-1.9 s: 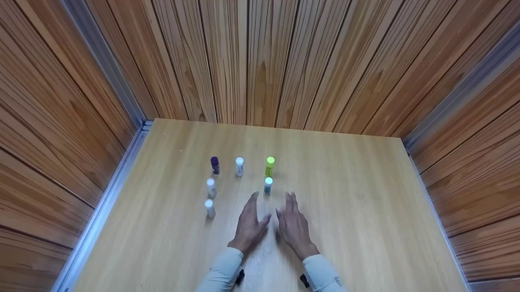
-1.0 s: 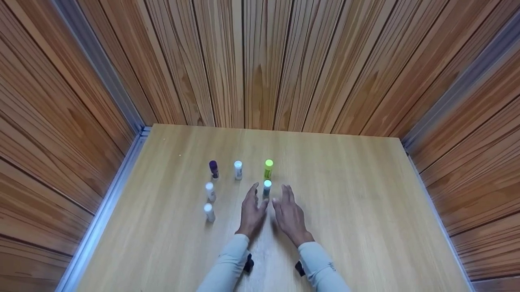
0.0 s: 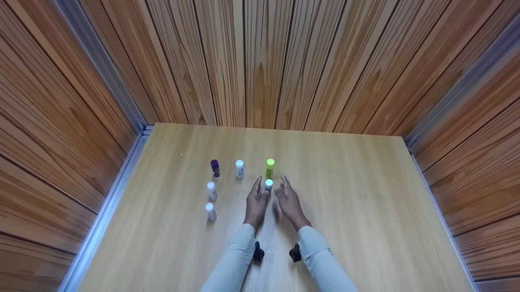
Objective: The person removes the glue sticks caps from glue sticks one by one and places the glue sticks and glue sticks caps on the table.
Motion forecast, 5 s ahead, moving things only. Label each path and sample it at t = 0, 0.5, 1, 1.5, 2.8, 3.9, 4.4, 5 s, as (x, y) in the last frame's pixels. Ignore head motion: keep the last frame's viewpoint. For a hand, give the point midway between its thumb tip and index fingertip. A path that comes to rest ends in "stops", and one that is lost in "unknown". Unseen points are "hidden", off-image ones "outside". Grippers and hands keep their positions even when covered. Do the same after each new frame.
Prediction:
teal glue stick: (268, 189) (268, 189) (269, 188) (270, 189) (272, 204) (274, 210) stops
small white glue stick cap: (269, 182) (269, 182) (270, 182) (272, 184) (274, 198) (276, 205) (275, 209) (284, 207)
left hand: (267, 184) (268, 181) (273, 186) (273, 189) (278, 203) (277, 209) stops
right hand: (283, 181) (281, 180) (276, 182) (274, 185) (276, 198) (277, 204) (277, 207) (286, 205)

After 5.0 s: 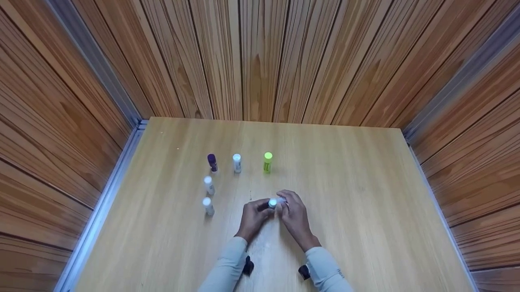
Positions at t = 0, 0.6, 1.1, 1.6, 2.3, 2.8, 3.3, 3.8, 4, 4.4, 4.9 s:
left hand: (277, 205) (277, 205) (277, 206) (277, 206) (278, 207) (273, 205) (267, 189) (269, 179) (269, 177) (267, 171) (268, 167)
right hand: (284, 199) (288, 204) (287, 208) stops

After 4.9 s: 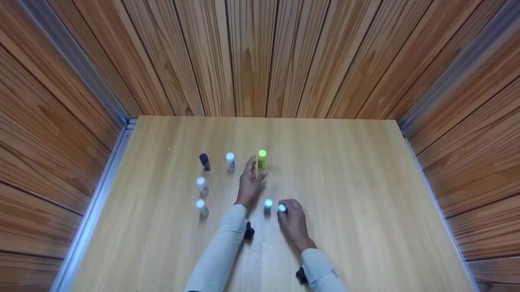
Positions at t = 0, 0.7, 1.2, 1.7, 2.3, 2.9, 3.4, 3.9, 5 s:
lime green glue stick: (262, 163) (262, 163) (262, 162) (262, 163) (261, 165) (262, 171) (267, 177) (271, 180) (270, 182)
lime green glue stick cap: (262, 153) (262, 154) (262, 154) (262, 155) (261, 159) (264, 164) (268, 171) (273, 175) (272, 177)
left hand: (263, 165) (263, 161) (264, 162) (267, 161) (267, 164) (268, 169) (272, 175) (275, 178) (274, 180)
right hand: (283, 206) (283, 207) (283, 207) (283, 207) (283, 207) (286, 198) (283, 181) (275, 176) (271, 176)

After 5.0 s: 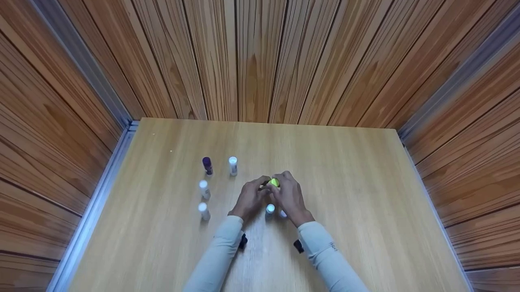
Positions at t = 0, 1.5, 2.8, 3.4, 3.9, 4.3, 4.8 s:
lime green glue stick cap: (275, 182) (284, 196) stops
left hand: (276, 185) (273, 191) (273, 192) (273, 193) (265, 193) (254, 187) (245, 176)
right hand: (274, 182) (286, 194) stops

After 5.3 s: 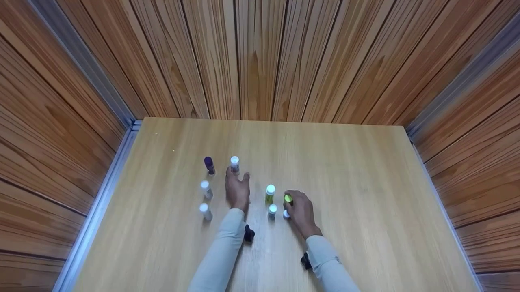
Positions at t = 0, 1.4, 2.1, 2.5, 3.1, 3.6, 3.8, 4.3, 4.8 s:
white glue stick: (235, 167) (242, 174) (238, 171) (237, 175) (240, 183) (244, 193) (246, 199) (248, 207) (255, 218)
translucent white glue stick cap: (235, 160) (245, 177) (238, 162) (238, 165) (240, 175) (245, 189) (246, 195) (249, 203) (256, 214)
left hand: (242, 170) (243, 168) (243, 170) (241, 172) (245, 181) (249, 193) (251, 198) (254, 207) (261, 217)
right hand: (289, 197) (289, 198) (290, 198) (290, 197) (294, 191) (292, 194) (293, 196) (294, 201) (293, 208)

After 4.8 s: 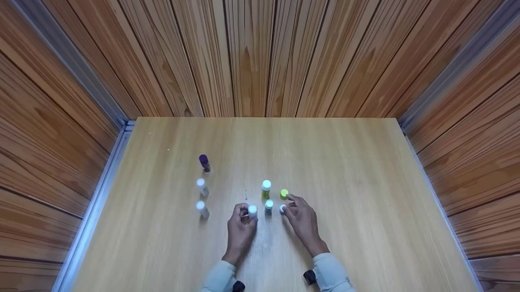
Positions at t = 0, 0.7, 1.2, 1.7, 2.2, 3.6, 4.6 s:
white glue stick: (252, 213) (261, 220) (269, 223) stops
translucent white glue stick cap: (253, 209) (262, 216) (271, 219) (273, 222) (273, 223) (282, 224) (280, 226)
left hand: (257, 213) (266, 221) (273, 221) (275, 223) stops
right hand: (289, 202) (284, 212) (274, 220) (273, 223) (275, 221) (286, 222) (283, 223)

